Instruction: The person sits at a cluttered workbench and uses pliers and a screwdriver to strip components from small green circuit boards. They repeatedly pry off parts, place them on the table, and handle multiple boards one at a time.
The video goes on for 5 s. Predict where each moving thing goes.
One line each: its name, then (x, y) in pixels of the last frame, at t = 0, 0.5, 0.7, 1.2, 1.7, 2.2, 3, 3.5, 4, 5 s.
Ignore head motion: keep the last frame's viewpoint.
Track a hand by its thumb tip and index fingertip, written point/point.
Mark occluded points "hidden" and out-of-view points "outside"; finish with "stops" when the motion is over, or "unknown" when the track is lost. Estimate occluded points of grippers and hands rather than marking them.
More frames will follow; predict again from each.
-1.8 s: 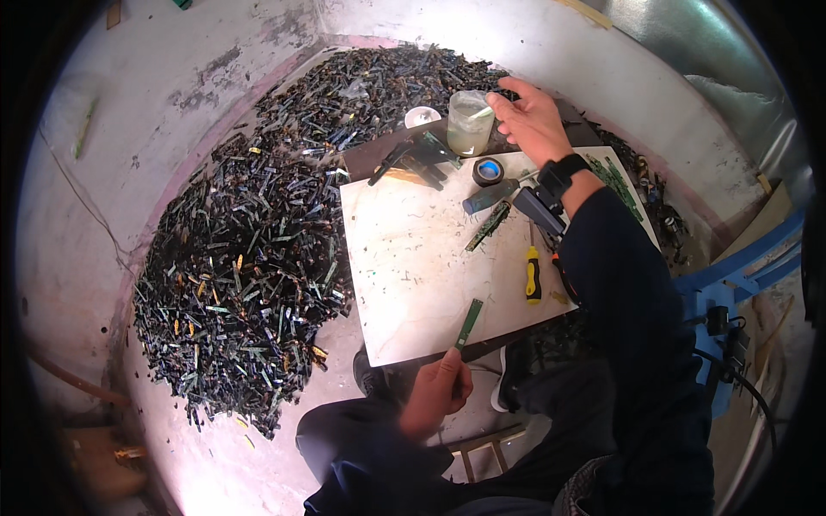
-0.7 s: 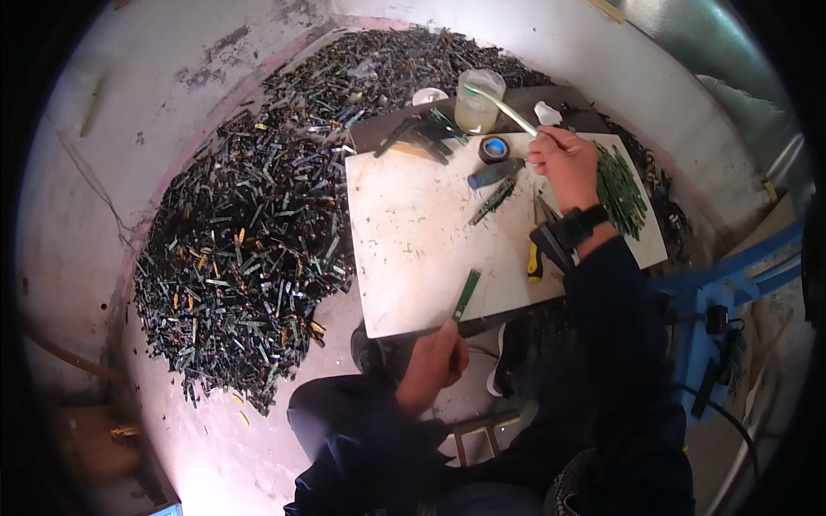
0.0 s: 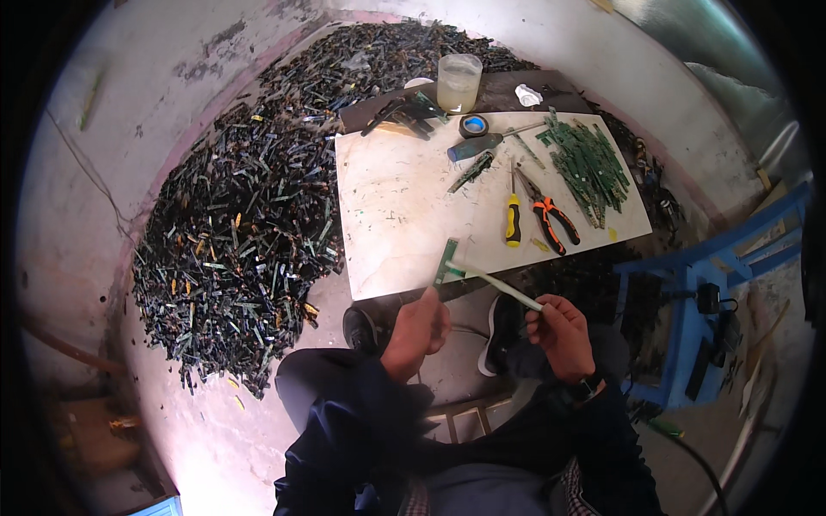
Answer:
pale green toothbrush: (497, 284) (499, 278) (491, 287) (489, 284) (490, 271) (480, 286) (494, 279) (487, 289) (482, 291) (478, 294)
left hand: (430, 287)/(443, 323) (429, 290)/(441, 325) (427, 289)/(439, 324) (425, 291)/(438, 323) (416, 288)/(429, 317) (410, 287)/(423, 314) (426, 293)/(428, 318) stops
right hand: (549, 306)/(538, 300) (530, 304)/(527, 295) (525, 313)/(523, 305) (520, 313)/(518, 308) (519, 299)/(512, 287) (514, 313)/(506, 303) (526, 305)/(520, 298) (518, 314)/(514, 305) stops

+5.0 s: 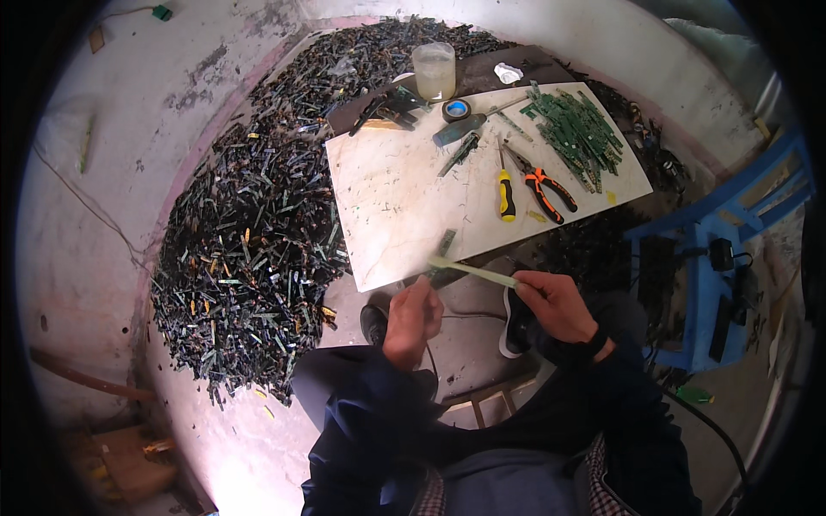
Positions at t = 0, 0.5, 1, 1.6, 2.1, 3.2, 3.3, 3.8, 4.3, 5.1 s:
pale green toothbrush: (480, 272) (479, 272) (462, 228) (450, 279) (447, 275) (468, 288) (488, 273) (491, 265) (484, 271) (485, 273)
narrow green circuit board: (440, 253) (442, 253) (472, 256) (464, 294) (465, 293) (418, 254) (415, 254) (427, 254) (424, 261) (442, 260)
left hand: (423, 278)/(430, 303) (423, 278)/(430, 302) (470, 293)/(475, 326) (435, 282)/(459, 318) (443, 286)/(449, 317) (388, 265)/(402, 288) (386, 264)/(401, 284) (396, 268)/(416, 289) (393, 271)/(419, 292) (423, 281)/(429, 297)
right hand: (521, 289)/(517, 279) (522, 288)/(518, 278) (478, 277)/(472, 275) (494, 299)/(485, 295) (488, 282)/(482, 274) (484, 310)/(487, 317) (496, 297)/(496, 307) (507, 291)/(507, 304) stops

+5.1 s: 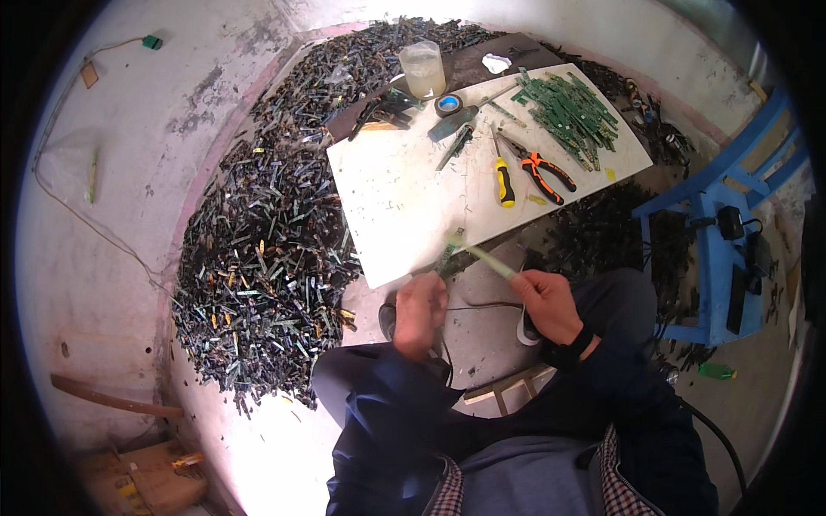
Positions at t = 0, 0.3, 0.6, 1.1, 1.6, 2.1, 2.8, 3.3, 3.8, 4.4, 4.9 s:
pale green toothbrush: (489, 261) (497, 255) (497, 250) (496, 256) (498, 249) (501, 249) (471, 58) (434, 57) stops
narrow green circuit board: (448, 252) (448, 252) (444, 250) (443, 250) (441, 251) (443, 251) (447, 242) (449, 243) (473, 266) (592, 135) (599, 139)
left hand: (431, 274)/(439, 289) (432, 273)/(441, 289) (433, 273)/(440, 289) (429, 273)/(438, 291) (428, 274)/(436, 289) (429, 279)/(436, 296) (430, 274)/(440, 290) (428, 272)/(443, 290) (450, 282)/(458, 304) (464, 289)/(468, 315) (482, 298)/(476, 319)
right hand: (515, 280)/(515, 292) (521, 276)/(523, 287) (521, 278)/(520, 285) (517, 282)/(518, 289) (524, 268)/(524, 276) (528, 267)/(526, 275) (500, 64)/(493, 64) (451, 34)/(451, 43) (480, 233)/(478, 243) (598, 124)/(594, 127) (612, 132)/(607, 133)

